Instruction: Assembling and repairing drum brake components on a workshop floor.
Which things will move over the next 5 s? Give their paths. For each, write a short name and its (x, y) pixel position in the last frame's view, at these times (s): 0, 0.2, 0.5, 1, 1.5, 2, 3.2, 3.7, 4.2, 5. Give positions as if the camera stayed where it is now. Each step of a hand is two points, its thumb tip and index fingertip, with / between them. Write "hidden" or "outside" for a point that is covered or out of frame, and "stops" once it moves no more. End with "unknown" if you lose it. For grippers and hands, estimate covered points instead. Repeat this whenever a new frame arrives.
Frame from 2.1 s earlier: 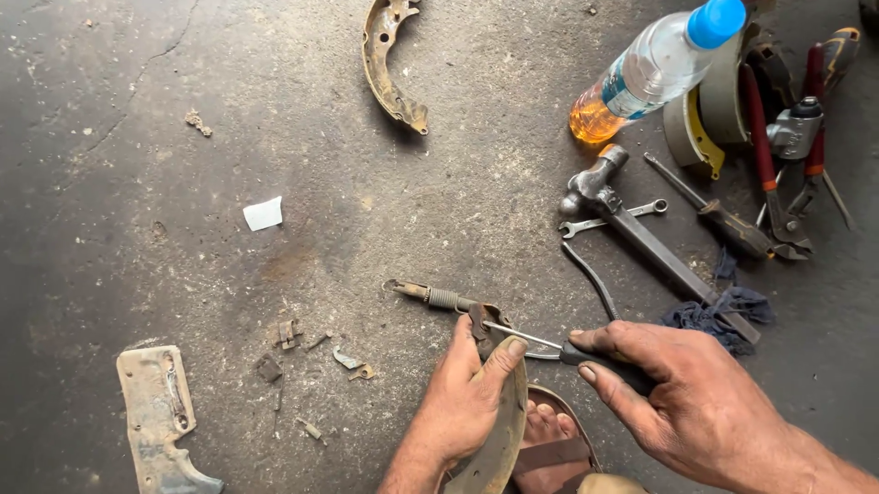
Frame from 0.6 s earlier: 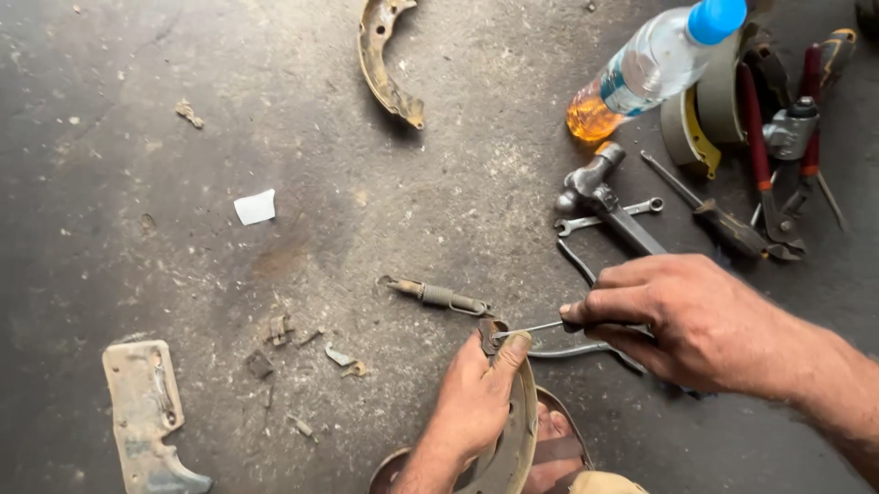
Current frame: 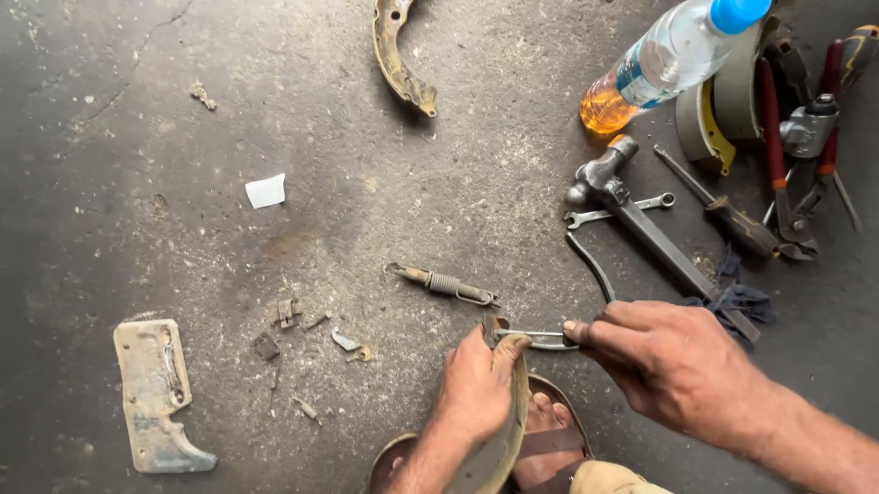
black and yellow flathead screwdriver: (569, 335) (561, 345) (600, 324) (576, 350) (579, 329) (577, 309) (601, 327) (589, 282) (597, 267) (573, 264)
rusty curved brake shoe: (511, 419) (504, 419) (516, 428) (498, 417) (502, 401) (497, 387) (512, 365) (554, 312) (579, 321) (548, 276)
flat rusty parking brake lever: hidden hidden hidden hidden hidden hidden hidden hidden (534, 319) (531, 293)
left hand: (523, 334)/(508, 345) (523, 339)/(507, 350) (523, 355)/(507, 351) (518, 350)/(496, 341) (527, 335)/(502, 346) (523, 328)/(502, 333) (518, 316)/(523, 313) (535, 289)/(522, 268) (538, 302)/(527, 283) (500, 254)/(479, 223)
right hand: (594, 363)/(574, 338) (588, 368)/(558, 332) (603, 346)/(593, 314) (584, 372)/(575, 334) (583, 341)/(577, 315) (574, 332)/(578, 308) (598, 344)/(588, 322) (553, 299)/(566, 278) (565, 289)/(561, 276) (578, 278)/(581, 242)

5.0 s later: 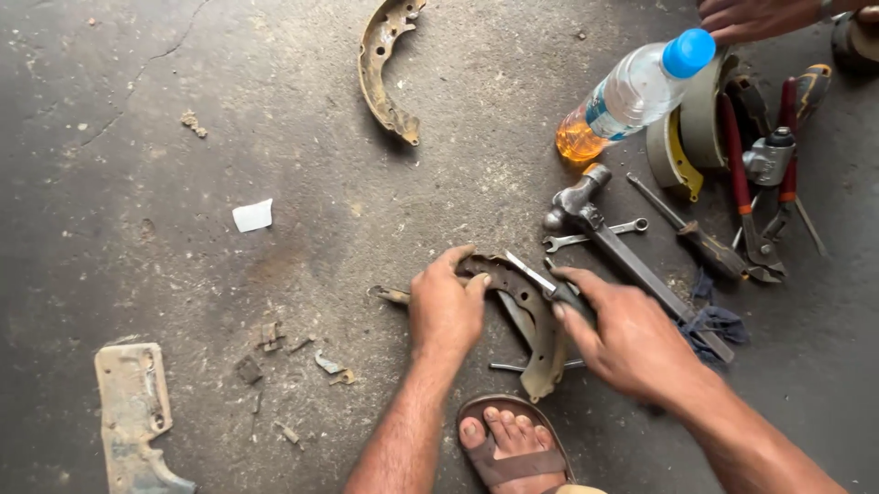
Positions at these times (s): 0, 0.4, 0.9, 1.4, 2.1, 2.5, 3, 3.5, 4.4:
black and yellow flathead screwdriver: (558, 291) (549, 289) (569, 306) (529, 406) (478, 333) (437, 334) (589, 325) (575, 319) (570, 295)
rusty curved brake shoe: (533, 302) (539, 306) (468, 307) stops
flat rusty parking brake lever: (518, 318) (523, 315) (526, 326) (529, 338) stops
steel combination pliers: (563, 365) (563, 365) (563, 365) (563, 365) (755, 478) outside (851, 450) (776, 404) (639, 360)
left hand: (488, 280)/(468, 250) (495, 284)/(467, 245) (541, 312)/(557, 279) (545, 418)/(504, 381) (464, 357)/(463, 343) (414, 348)/(420, 322) (573, 347)/(577, 329) (554, 322)/(564, 312) (547, 311)/(557, 285)
right hand: (562, 304)/(564, 270) (548, 301)/(553, 289) (614, 263)/(618, 238) (602, 404)/(627, 342) (755, 468)/(753, 427) outside (834, 401)/(813, 375) (754, 447)/(734, 415) (618, 390)/(613, 362)

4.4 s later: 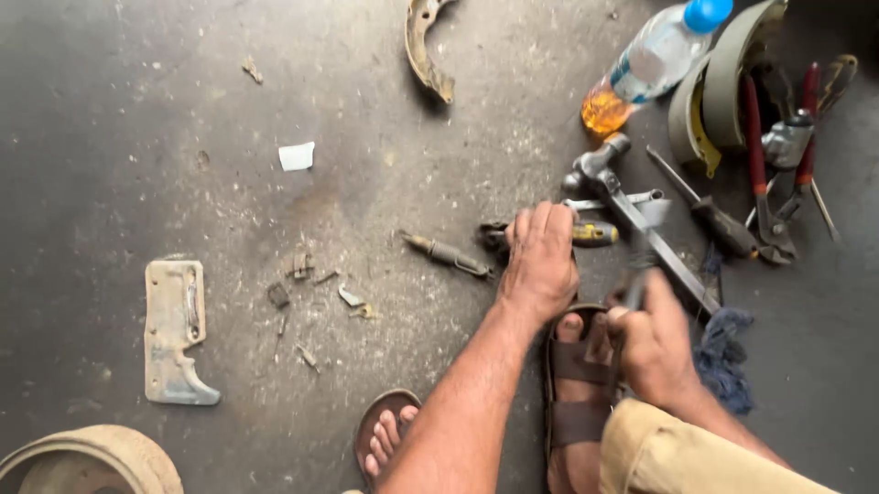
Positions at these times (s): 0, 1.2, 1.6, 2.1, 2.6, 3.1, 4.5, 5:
black and yellow flathead screwdriver: (581, 235) (575, 237) (577, 238) (580, 253) (452, 203) (458, 198) (485, 185) (495, 185)
rusty curved brake shoe: (493, 235) (493, 235) (493, 235) (493, 235) (493, 235) (557, 250) (585, 232) (592, 225)
flat rusty parking brake lever: (541, 267) (541, 267) (541, 267) (541, 267) (541, 267) (540, 264) (563, 252) (563, 250)
steel combination pliers: (636, 281) (622, 280) (625, 283) (670, 294) (703, 293) (811, 262) stops
left hand: (559, 249)/(570, 224) (553, 251)/(564, 230) (556, 249)/(564, 227) (557, 259)/(569, 240) (472, 231)/(460, 227) (485, 223)/(462, 222) (520, 198)/(508, 199) (530, 194)/(520, 204)
right hand: (617, 316)/(615, 295) (611, 317)/(606, 304) (612, 317)/(605, 301) (643, 326)/(637, 311) (657, 319)/(694, 285) (549, 280)/(571, 243) (571, 261)/(592, 246) (581, 245)/(599, 225)

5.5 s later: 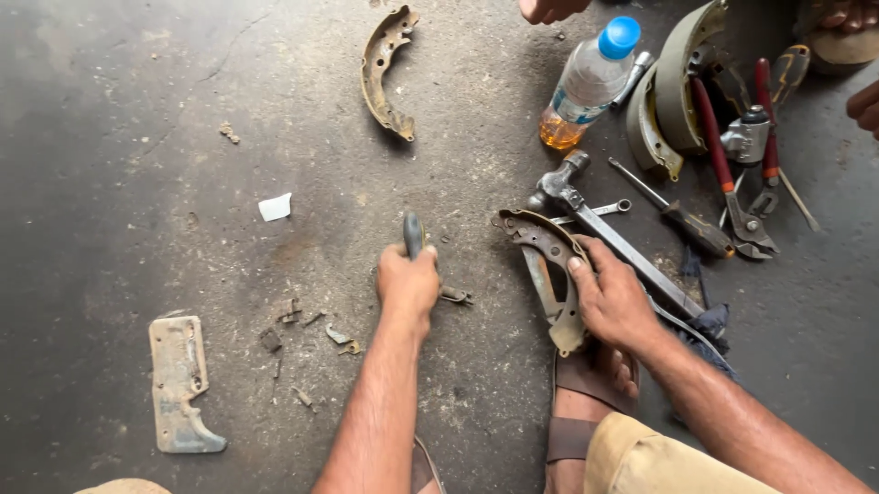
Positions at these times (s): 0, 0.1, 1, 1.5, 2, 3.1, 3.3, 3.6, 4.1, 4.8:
black and yellow flathead screwdriver: (413, 240) (398, 233) (390, 251) stops
flat rusty parking brake lever: (540, 283) (538, 282) (492, 291) (489, 304) (487, 303) (477, 301) (477, 302) (473, 299) (492, 286) (499, 281)
left hand: (430, 251)/(416, 250) (421, 247)/(399, 243) (494, 247)/(495, 251) (476, 250)/(479, 251) (491, 249)/(497, 265) (489, 248)/(494, 252) (493, 264)/(498, 249) (488, 261)/(496, 250) (490, 254)/(482, 238) (507, 237)/(491, 230)
right hand: (573, 259)/(570, 236) (572, 261)/(569, 238) (569, 270)/(561, 240) (564, 279)/(560, 250) (562, 280)/(555, 251) (565, 274)/(557, 249) (566, 272)/(554, 246) (567, 271)/(557, 239) (590, 264)/(585, 240) (576, 274)/(571, 243)

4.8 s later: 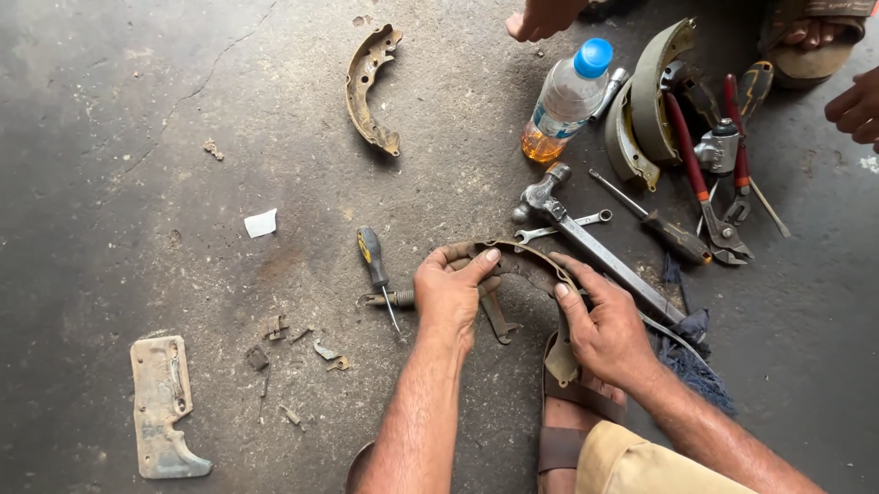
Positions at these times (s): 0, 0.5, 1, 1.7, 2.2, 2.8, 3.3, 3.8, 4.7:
rusty curved brake shoe: (545, 274) (564, 270) (507, 256) (421, 40) stops
dark blue rag: (691, 364) (691, 364) (691, 364) (691, 364) (691, 364) (701, 383) (707, 396) (626, 396) (359, 394)
left hand: (491, 251)/(476, 244) (466, 292)/(467, 283) (477, 330)/(479, 319) (476, 313)/(472, 303) (439, 287)/(435, 276) (405, 241)/(397, 233) (276, 281)/(413, 233) outside/(418, 26) (360, 339)/(363, 311)
right hand: (559, 287)/(554, 255) (579, 266)/(548, 258) (526, 252)/(501, 260) (517, 264)/(526, 249) (630, 330)/(639, 307) (623, 328)/(640, 300) (736, 402)/(732, 373) unknown

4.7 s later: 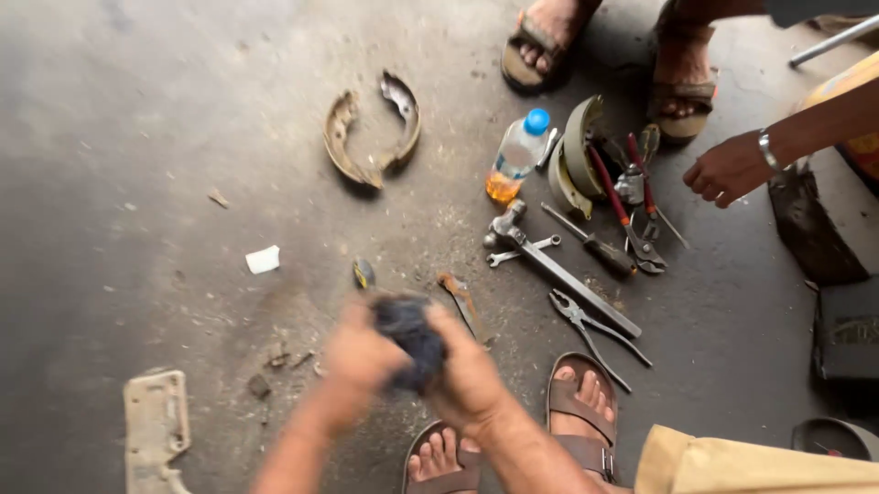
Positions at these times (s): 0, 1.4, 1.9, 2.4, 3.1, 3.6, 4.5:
flat rusty parking brake lever: (463, 305) (459, 291) (370, 332) (379, 340) (414, 349) (421, 289) (480, 286)
dark blue rag: (408, 340) (343, 340) (336, 306) (347, 304) (313, 386) (327, 299) (428, 436)
left hand: (382, 333)/(383, 312) (352, 331)/(357, 307) (317, 283)/(320, 302) (366, 285)/(356, 291) (303, 355)/(339, 330) (310, 284)/(334, 257) (418, 408)/(407, 391)
right hand: (442, 310)/(411, 311) (464, 297)/(456, 313) (375, 364)/(391, 375) (382, 355)/(390, 367) (416, 348)/(423, 363) (430, 307)/(427, 335) (491, 286)/(478, 317)

